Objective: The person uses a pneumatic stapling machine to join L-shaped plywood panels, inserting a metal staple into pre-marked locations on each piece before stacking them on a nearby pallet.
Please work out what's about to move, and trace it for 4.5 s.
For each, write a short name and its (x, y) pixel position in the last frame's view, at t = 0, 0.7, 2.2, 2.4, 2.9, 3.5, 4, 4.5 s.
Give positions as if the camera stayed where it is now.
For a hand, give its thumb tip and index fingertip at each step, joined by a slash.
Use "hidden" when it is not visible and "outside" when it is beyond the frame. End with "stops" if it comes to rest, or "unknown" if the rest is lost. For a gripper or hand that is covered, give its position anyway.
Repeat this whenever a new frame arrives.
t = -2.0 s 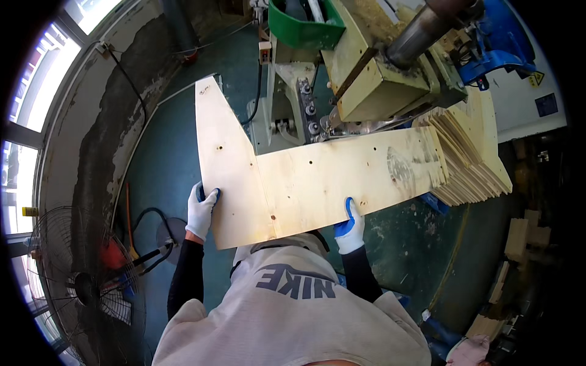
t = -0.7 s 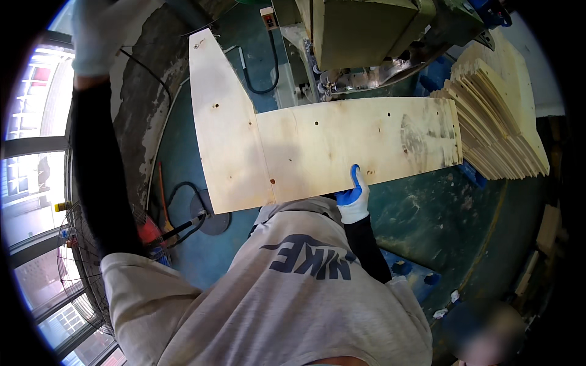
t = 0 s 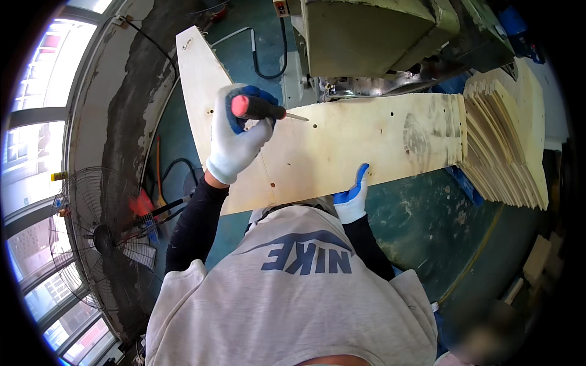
L-shaped plywood panel: (300, 154) (284, 164) (282, 177) (274, 173) (276, 171) (275, 175) (272, 175) (270, 178)
red and black screwdriver: (267, 111) (215, 162) (286, 122) (273, 116) (240, 148) (264, 138) (271, 144) (293, 125)
left hand: (260, 121)/(251, 91) (205, 169)/(210, 160) (240, 154)/(229, 145) (229, 147)/(218, 141) (190, 188)/(186, 173) (202, 185)/(204, 167) (218, 195)/(214, 176) (238, 180)/(233, 169)
right hand: (367, 167)/(350, 155) (354, 170)/(338, 166) (288, 149)/(287, 122) (282, 150)/(279, 124) (289, 150)/(285, 124) (282, 152)/(280, 124) (277, 150)/(273, 127) (269, 159)/(262, 137)

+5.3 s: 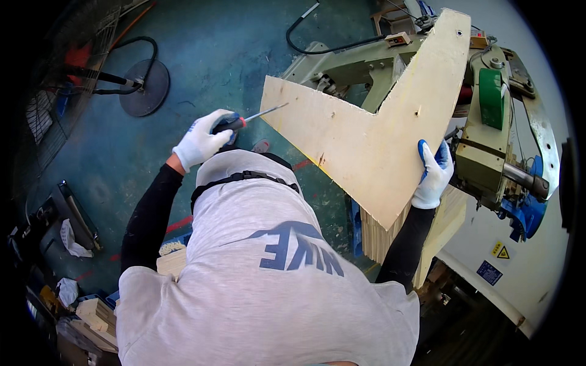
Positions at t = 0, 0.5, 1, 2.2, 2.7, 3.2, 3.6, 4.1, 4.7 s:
L-shaped plywood panel: (371, 146) (372, 149) (368, 136) (363, 114) (355, 160) (345, 203) (347, 218) (377, 207) (336, 213)
red and black screwdriver: (244, 122) (285, 127) (302, 112) (208, 105) outside (467, 56) (502, 105) hidden hidden
left hand: (227, 131)/(236, 117) (273, 134)/(278, 124) (298, 120)/(299, 109) (206, 111)/(210, 103) (367, 5)/outside (504, 94)/(499, 78) (410, 192)/(418, 187) (358, 221)/(368, 206) (346, 205)/(345, 199)
right hand: (425, 143)/(430, 131) (441, 155)/(446, 140) (418, 144)/(431, 124) (404, 109)/(411, 105) (367, 175)/(376, 173) (351, 215)/(358, 217) (359, 221)/(365, 222) (388, 213)/(389, 214) (337, 251)/(332, 239)

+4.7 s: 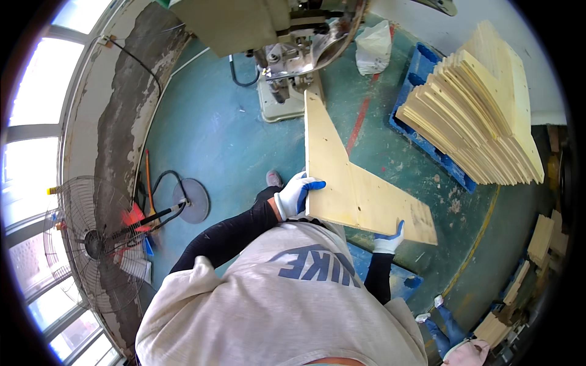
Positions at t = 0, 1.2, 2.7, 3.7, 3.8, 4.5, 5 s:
L-shaped plywood panel: (353, 188) (294, 171) (339, 138) (340, 133) stops
left hand: (322, 182)/(327, 174) (219, 185)/(224, 179) (261, 147)/(245, 122) (271, 145)/(254, 122) (273, 146)/(256, 122) (269, 145)/(249, 122) (267, 141)/(246, 120)
right hand: (402, 219)/(392, 209) (374, 190)/(365, 178) (414, 175)/(404, 162) (419, 170)/(405, 159) (420, 169)/(405, 157) stops

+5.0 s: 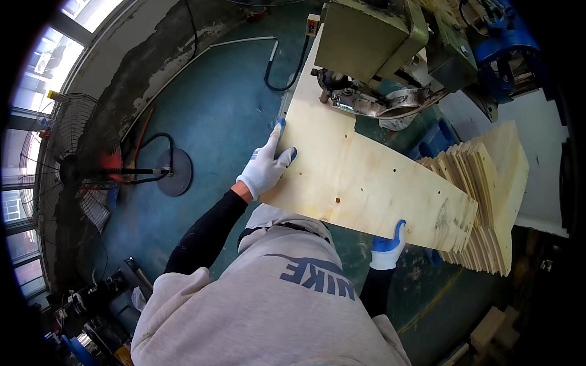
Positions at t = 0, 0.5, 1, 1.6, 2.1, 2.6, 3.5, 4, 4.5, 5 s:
L-shaped plywood panel: (357, 169) (333, 181) (284, 157) (286, 127) (293, 115) (296, 115) (243, 141) (227, 126) (237, 112) (242, 107)
left hand: (292, 150)/(279, 122) (260, 175)/(247, 147) (200, 143)/(195, 121) (204, 101)/(200, 83) (218, 90)/(212, 72) (219, 89)/(214, 72) (163, 118)/(162, 111) (153, 102)/(156, 97) (163, 93)/(163, 87) (170, 83)/(172, 78)
right hand: (405, 222)/(398, 209) (392, 227)/(383, 214) (358, 202)/(350, 189) (354, 177)/(348, 167) (360, 166)/(354, 157) (358, 168)/(353, 158) (372, 193)/(366, 179) (354, 186)/(349, 171) (364, 171)/(360, 159) (365, 170)/(362, 159)

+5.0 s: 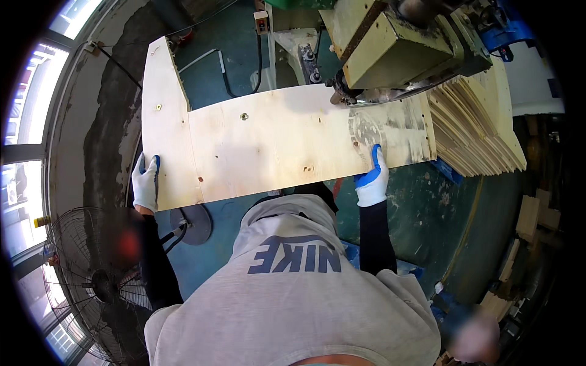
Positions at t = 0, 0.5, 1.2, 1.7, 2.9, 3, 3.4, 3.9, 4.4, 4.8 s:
L-shaped plywood panel: (244, 145) (245, 149) (249, 157) (245, 152) (280, 177) (282, 178) (277, 173) (266, 160) (224, 190) (201, 220)
left hand: (154, 157)/(151, 149) (154, 166)/(150, 159) (166, 178)/(167, 175) (153, 170)/(152, 165) (181, 213)/(179, 206) (181, 215)/(179, 208) (183, 207)/(182, 202) (179, 194)/(177, 188) (147, 213)/(147, 205) (132, 240)/(135, 238)
right hand: (381, 147)/(372, 136) (400, 148)/(391, 136) (409, 136)/(403, 124) (407, 139)/(398, 128) (419, 139)/(435, 142) (418, 138)/(438, 140) (351, 138)/(357, 128) unknown

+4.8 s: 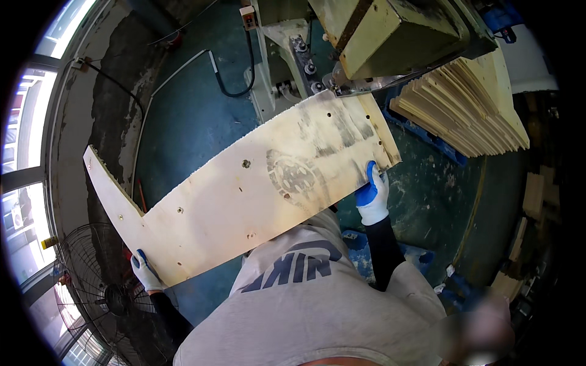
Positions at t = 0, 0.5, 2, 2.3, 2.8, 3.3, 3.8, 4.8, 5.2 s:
L-shaped plywood panel: (206, 224) (203, 202) (207, 215) (204, 215) (208, 216) (205, 216) (204, 220) (198, 212) (192, 211)
left hand: (137, 251)/(140, 248) (134, 231)/(135, 229) (145, 257)/(148, 255) (141, 255)/(144, 253) (145, 257)/(148, 255) (139, 253)/(144, 252) (146, 267)/(149, 264) (141, 259)/(143, 256) (135, 257)/(137, 255)
right hand: (375, 165)/(371, 152) (379, 141)/(379, 131) (360, 133)/(357, 124) (356, 136)/(354, 127) (356, 131)/(353, 124) (356, 134)/(353, 130) (350, 124)/(344, 119) (342, 118)/(336, 118) (346, 119)/(339, 120)

